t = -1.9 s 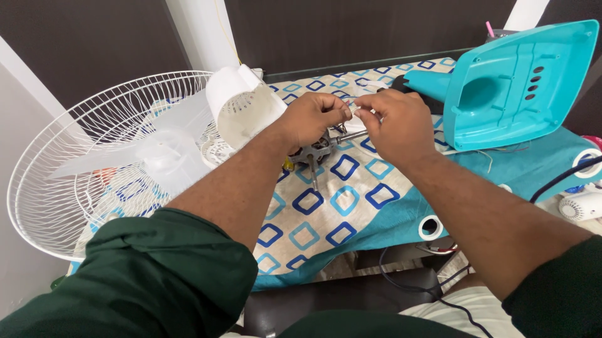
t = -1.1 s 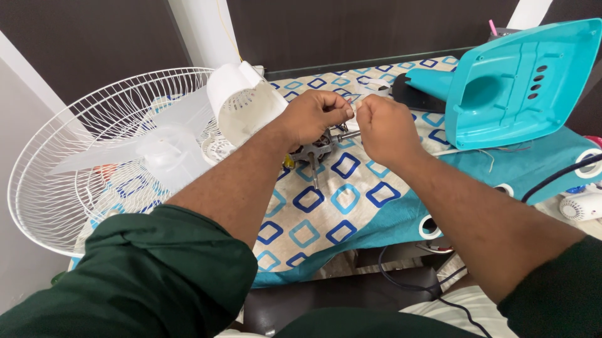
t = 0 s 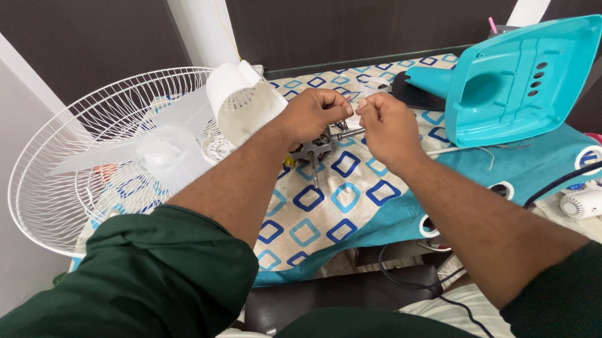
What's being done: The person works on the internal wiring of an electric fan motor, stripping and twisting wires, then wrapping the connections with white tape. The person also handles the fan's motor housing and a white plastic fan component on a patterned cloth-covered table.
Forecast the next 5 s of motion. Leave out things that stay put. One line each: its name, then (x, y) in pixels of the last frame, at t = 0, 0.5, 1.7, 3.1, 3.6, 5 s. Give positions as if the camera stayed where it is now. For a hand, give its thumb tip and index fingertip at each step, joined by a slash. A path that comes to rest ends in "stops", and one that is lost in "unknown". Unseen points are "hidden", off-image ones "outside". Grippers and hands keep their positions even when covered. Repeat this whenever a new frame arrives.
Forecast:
left hand: (353, 110)/(351, 116) (355, 110)/(352, 119) (353, 118)/(351, 122) (353, 120)/(351, 123) (356, 116)/(351, 122) (354, 106)/(360, 101)
right hand: (361, 105)/(357, 115) (363, 96)/(364, 124) (357, 101)/(360, 118) (352, 100)/(359, 126) (356, 107)/(360, 112) (407, 94)/(385, 134)

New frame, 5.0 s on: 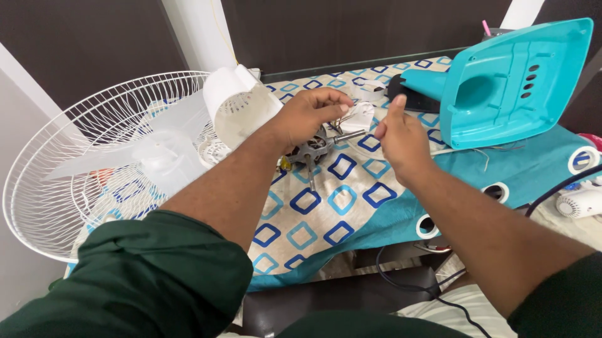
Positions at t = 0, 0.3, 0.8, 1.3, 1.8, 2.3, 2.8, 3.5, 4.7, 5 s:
grey metal fan motor: (309, 147) (309, 147) (317, 142) (321, 154) (323, 165) (329, 129) (308, 136) stops
bunch of thin coloured motor wires: (340, 118) (343, 112) (343, 112) (343, 112) (343, 112) (348, 105) (353, 113) stops
white sheathed cable: (441, 151) (441, 151) (441, 151) (439, 152) (454, 149) (461, 150) (471, 153) stops
left hand: (348, 109)/(354, 104) (315, 74)/(325, 69) (306, 107)/(316, 83) (329, 130)/(324, 94) (339, 121)/(335, 105) (342, 117)/(330, 105) (359, 112)/(372, 119) (367, 113)/(378, 117) stops
right hand: (400, 96)/(379, 136) (361, 154)/(375, 163) (361, 163)/(378, 147) (373, 154)/(371, 144) (389, 146)/(387, 134) (386, 139)/(385, 137) (392, 142)/(387, 140) (390, 140)/(390, 139) (386, 136)/(392, 137) (383, 132)/(388, 134)

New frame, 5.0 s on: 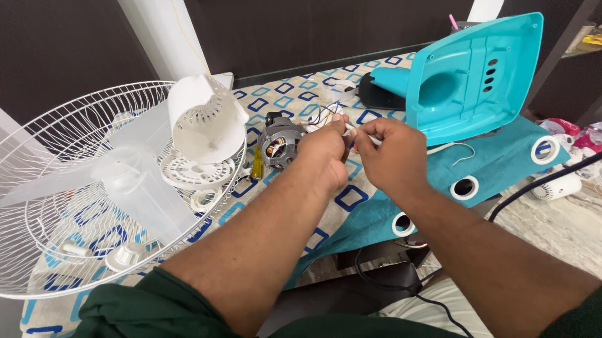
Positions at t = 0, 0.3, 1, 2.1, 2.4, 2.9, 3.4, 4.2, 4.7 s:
bunch of thin coloured motor wires: (324, 115) (324, 114) (326, 113) (327, 112) (329, 112) (336, 113) stops
left hand: (340, 115)/(349, 118) (335, 112)/(346, 120) (337, 110)/(344, 116) (338, 112)/(346, 117) (341, 114)/(348, 117) (332, 125)/(327, 121) (329, 133)/(328, 109) (331, 126)/(334, 114) (329, 118)/(344, 104)
right hand: (355, 132)/(360, 133) (352, 139)/(358, 138) (352, 131)/(358, 131) (353, 132)/(358, 134) (349, 128)/(354, 132) (353, 124)/(360, 128) (352, 123)/(359, 128) (352, 135)/(349, 126) (350, 138)/(346, 128)

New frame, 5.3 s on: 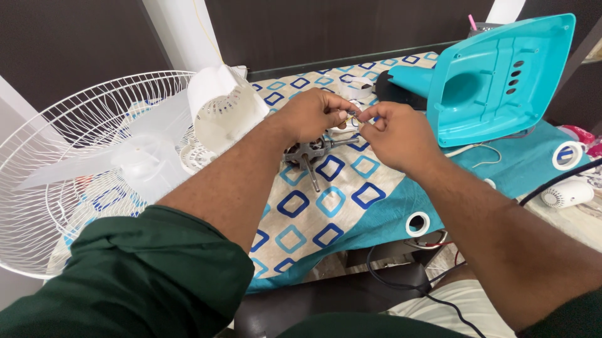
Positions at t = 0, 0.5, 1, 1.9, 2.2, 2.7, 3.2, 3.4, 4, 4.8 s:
bunch of thin coloured motor wires: (350, 115) (346, 118) (345, 117) (340, 113) (340, 114) (340, 117) (341, 121) stops
white sheathed cable: (451, 153) (447, 151) (450, 151) (443, 152) (444, 152) (444, 151) (441, 148) stops
left hand: (346, 116)/(358, 113) (350, 104)/(353, 118) (354, 109)/(347, 128) (343, 90)/(352, 103) (346, 100)/(348, 105) (350, 99)/(355, 110) (346, 112)/(348, 126) (345, 120)/(347, 129) (346, 115)/(349, 118) (350, 118)/(349, 114)
right hand: (364, 133)/(363, 124) (361, 126)/(363, 119) (361, 125)/(369, 123) (357, 119)/(362, 127) stops

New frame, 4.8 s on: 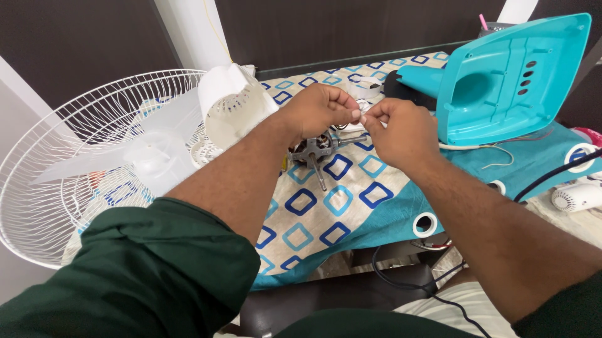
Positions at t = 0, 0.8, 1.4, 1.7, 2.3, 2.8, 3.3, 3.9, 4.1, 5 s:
left hand: (358, 117)/(357, 114) (353, 114)/(356, 110) (354, 120)/(357, 114) (354, 117)/(355, 116) (354, 120)/(354, 124) (353, 125)/(354, 126) (351, 123)/(353, 125) (353, 106)/(354, 123) (354, 109)/(353, 124) (349, 120)/(349, 128)
right hand: (362, 119)/(368, 121) (361, 118)/(367, 121) (362, 114)/(368, 119) (361, 114)/(367, 119) (367, 113)/(373, 121) (361, 119)/(369, 122) (357, 118)/(365, 124) (364, 112)/(367, 117) (363, 113)/(367, 117) (351, 122)/(356, 124)

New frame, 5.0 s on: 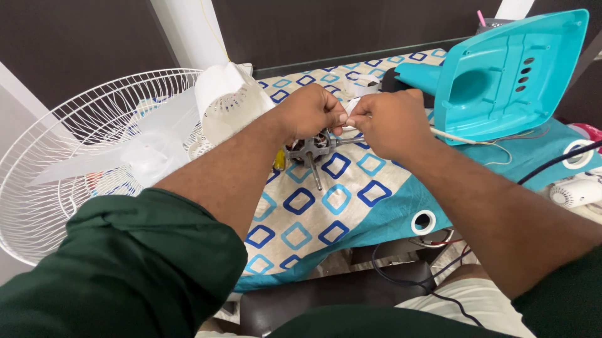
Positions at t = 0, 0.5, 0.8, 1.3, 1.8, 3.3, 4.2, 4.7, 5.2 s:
white sheathed cable: (441, 134) (444, 140) (446, 141) (448, 142) (452, 143) (458, 143) (454, 144) (453, 146) (444, 143)
left hand: (345, 119)/(345, 127) (343, 115)/(353, 112) (329, 138)/(352, 113) (339, 143)/(349, 122) (347, 125)/(349, 106) (345, 117)/(346, 116) (347, 121)/(344, 122) stops
right hand: (347, 121)/(353, 123) (356, 117)/(363, 121) (356, 116)/(364, 120) (357, 115)/(364, 119) (359, 116)/(363, 117) (356, 120)/(365, 122) (357, 122)/(361, 121) (352, 122)/(358, 125) (356, 117)/(361, 115)

